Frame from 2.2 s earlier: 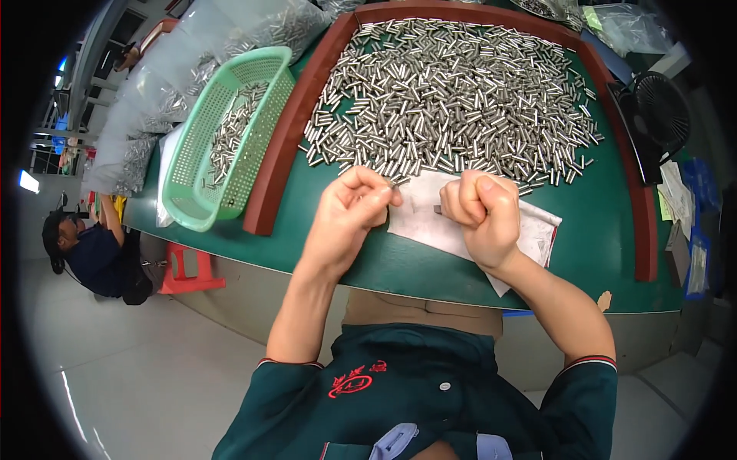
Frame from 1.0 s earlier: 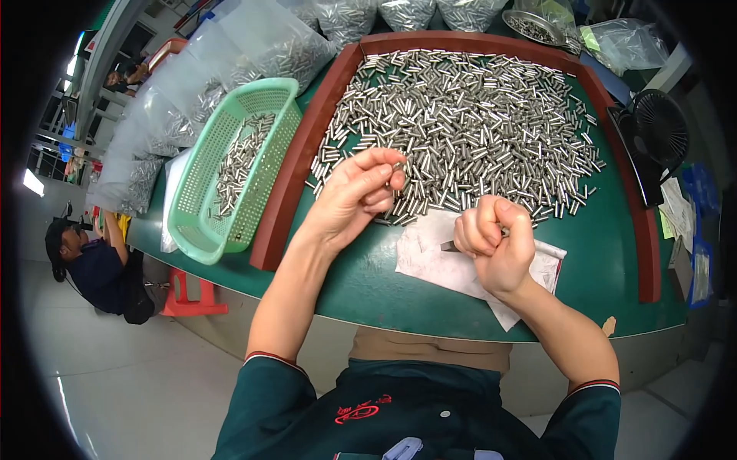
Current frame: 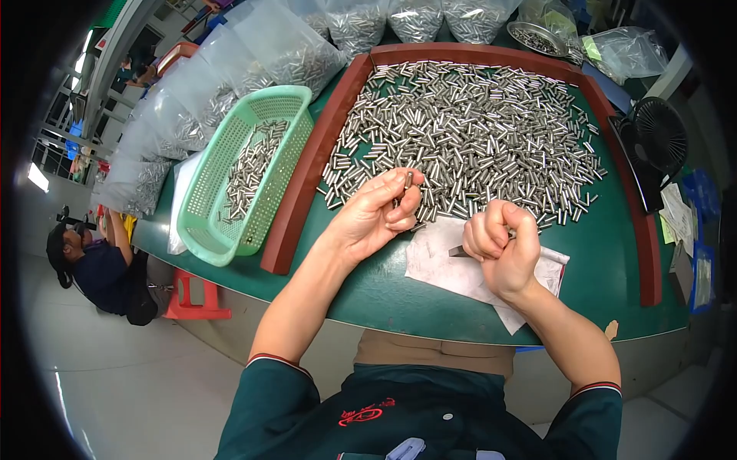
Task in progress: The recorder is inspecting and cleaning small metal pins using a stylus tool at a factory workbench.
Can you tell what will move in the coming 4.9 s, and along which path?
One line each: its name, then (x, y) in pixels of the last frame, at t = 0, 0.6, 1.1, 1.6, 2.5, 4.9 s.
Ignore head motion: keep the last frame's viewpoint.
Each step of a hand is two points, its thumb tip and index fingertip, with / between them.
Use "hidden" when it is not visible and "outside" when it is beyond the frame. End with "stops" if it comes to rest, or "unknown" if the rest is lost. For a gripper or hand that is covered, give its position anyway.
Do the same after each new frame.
small metal pin: (408, 181) (443, 241) (442, 243) (442, 243) (439, 242) hidden
left hand: (400, 175)/(417, 181) (437, 239)/(429, 237) (432, 246)/(424, 243) (431, 245)/(424, 244) (433, 242)/(423, 241) (400, 183)/(410, 180)
right hand: (502, 205)/(503, 242) (516, 197)/(514, 236) (507, 196)/(504, 235) unknown

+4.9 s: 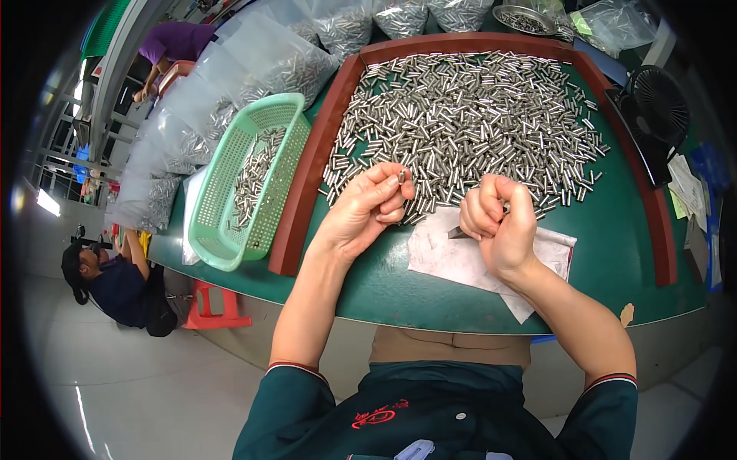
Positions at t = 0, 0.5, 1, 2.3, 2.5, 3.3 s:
small metal pin: (402, 176) (404, 182) (412, 186) (444, 234) (443, 232) hidden
left hand: (394, 179)/(404, 174) (397, 182)/(405, 179) (406, 186)/(417, 191) (437, 238)/(428, 238) (433, 231)/(426, 232) (373, 189)/(364, 187)

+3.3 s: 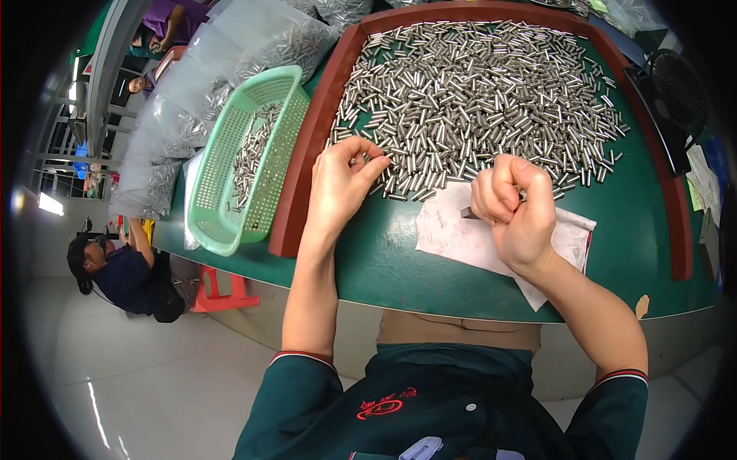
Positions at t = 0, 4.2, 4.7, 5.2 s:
small metal pin: hidden (454, 217) (455, 217) (435, 192)
left hand: (379, 163)/(370, 161) (444, 221)/(437, 218) (446, 221)/(435, 222) (424, 186)/(427, 193)
right hand: (511, 162)/(513, 203) (521, 161)/(520, 203) (506, 180)/(501, 217) (504, 171)/(505, 208)

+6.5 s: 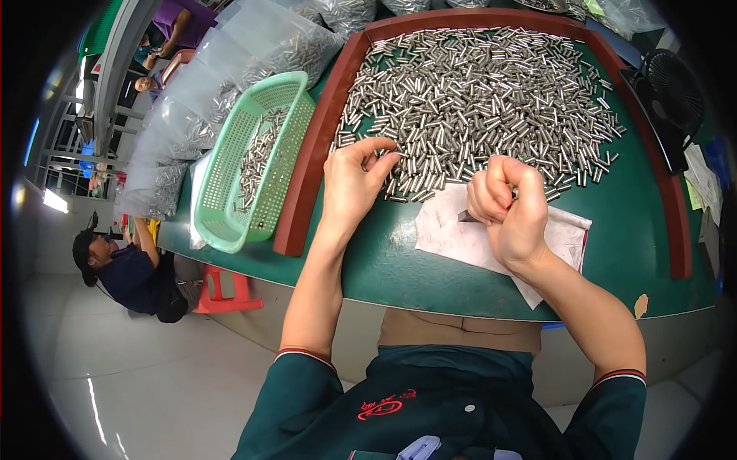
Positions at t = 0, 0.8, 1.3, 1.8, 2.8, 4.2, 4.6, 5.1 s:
small metal pin: hidden (391, 146) (395, 154) (405, 169) (455, 218) (431, 195) (424, 185) hidden
left hand: (390, 158)/(385, 149) (376, 146)/(380, 144) (383, 153)/(394, 151) (392, 167)/(405, 169) (444, 221)/(439, 219) (419, 197)/(426, 200) (412, 180)/(430, 180) (210, 131)/(212, 126)

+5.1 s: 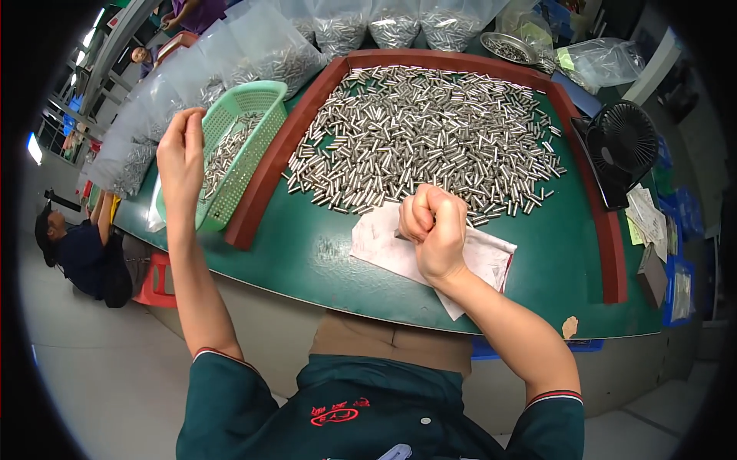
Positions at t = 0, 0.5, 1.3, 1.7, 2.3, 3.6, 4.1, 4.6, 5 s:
metal stylus tool with dark blade: (401, 235) (401, 233) (402, 231) (402, 231) (421, 209) (409, 221) (454, 187) (495, 155) (491, 165)
small metal pin: hidden hidden (420, 144) (412, 143) (394, 204) (401, 224) hidden hidden hidden
left hand: (197, 117)/(199, 113) (391, 117)/(394, 106) (408, 144)/(416, 136) (401, 142)/(414, 137) (384, 210)/(384, 207) (391, 224)/(388, 221) (369, 195)/(370, 188) (359, 183)/(366, 173) (368, 119)/(376, 131)
right hand: (427, 195)/(426, 227) (427, 193)/(426, 229) (436, 184)/(436, 218) (437, 189)/(439, 220) (476, 163)/(472, 197) (451, 175)/(448, 209) (472, 188)/(467, 204) (479, 133)/(488, 138) (477, 141)/(484, 146)

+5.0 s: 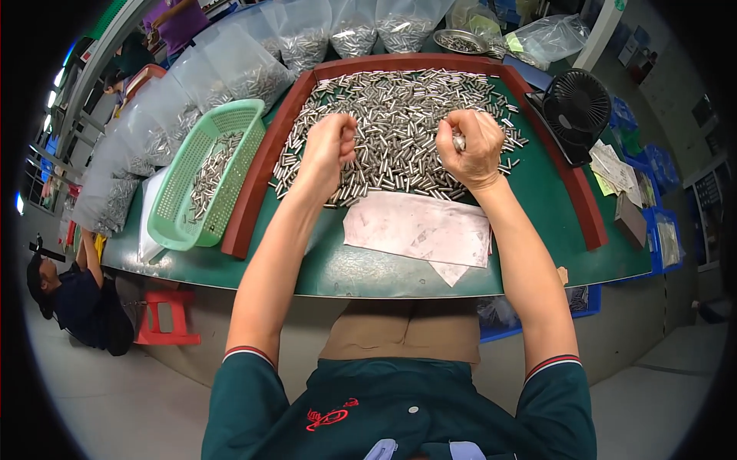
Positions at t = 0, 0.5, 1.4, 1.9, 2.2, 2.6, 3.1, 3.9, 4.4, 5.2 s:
metal stylus tool with dark blade: (458, 141) (450, 148) (465, 148) (466, 153) (431, 159) (398, 202) (391, 203) (389, 200) (388, 209) (389, 206)
small metal pin: hidden hidden (361, 128) (364, 137) (383, 206) (380, 219) (378, 217) (383, 215) (351, 188) hidden
left hand: (343, 120)/(351, 129) (367, 132)/(364, 126) (355, 118)/(346, 150) (360, 126)/(350, 158) (378, 210)/(377, 206) (373, 224)/(370, 221) (371, 223)/(368, 220) (374, 219)/(370, 219) (342, 187)/(347, 186) (330, 142)/(338, 151)
right hand: (443, 123)/(449, 126) (433, 130)/(439, 133) (449, 130)/(453, 133) (447, 135)/(453, 138) (473, 124)/(465, 152) (424, 151)/(428, 186) (418, 154)/(424, 186) (393, 154)/(403, 189) (407, 163)/(417, 196) (406, 162)/(416, 198)

